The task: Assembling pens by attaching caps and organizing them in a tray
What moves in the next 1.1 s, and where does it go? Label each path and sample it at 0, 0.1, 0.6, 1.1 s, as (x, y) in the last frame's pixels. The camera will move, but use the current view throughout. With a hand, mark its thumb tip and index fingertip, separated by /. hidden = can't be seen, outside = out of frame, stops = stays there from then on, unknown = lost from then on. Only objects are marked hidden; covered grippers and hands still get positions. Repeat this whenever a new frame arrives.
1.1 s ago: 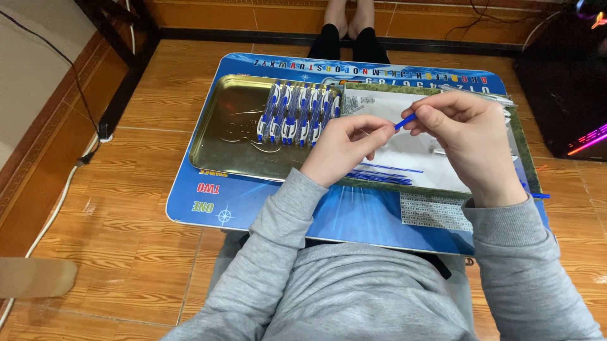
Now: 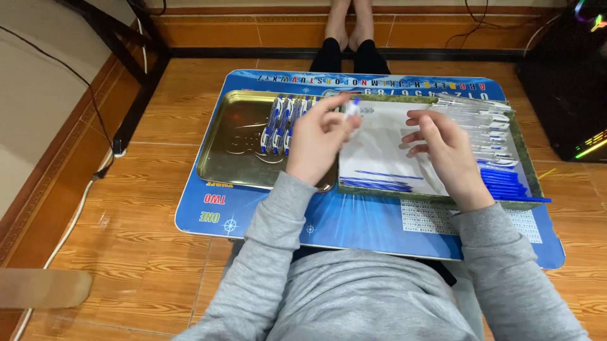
blue and white pen: (352, 111) (329, 108) (251, 101) (266, 117)
left hand: (356, 116)/(347, 96) (327, 105)/(327, 101) (254, 106)/(253, 98) (266, 113)/(270, 115)
right hand: (427, 116)/(410, 112) (426, 116)/(408, 114) (420, 123)/(410, 113) (416, 131)/(405, 122)

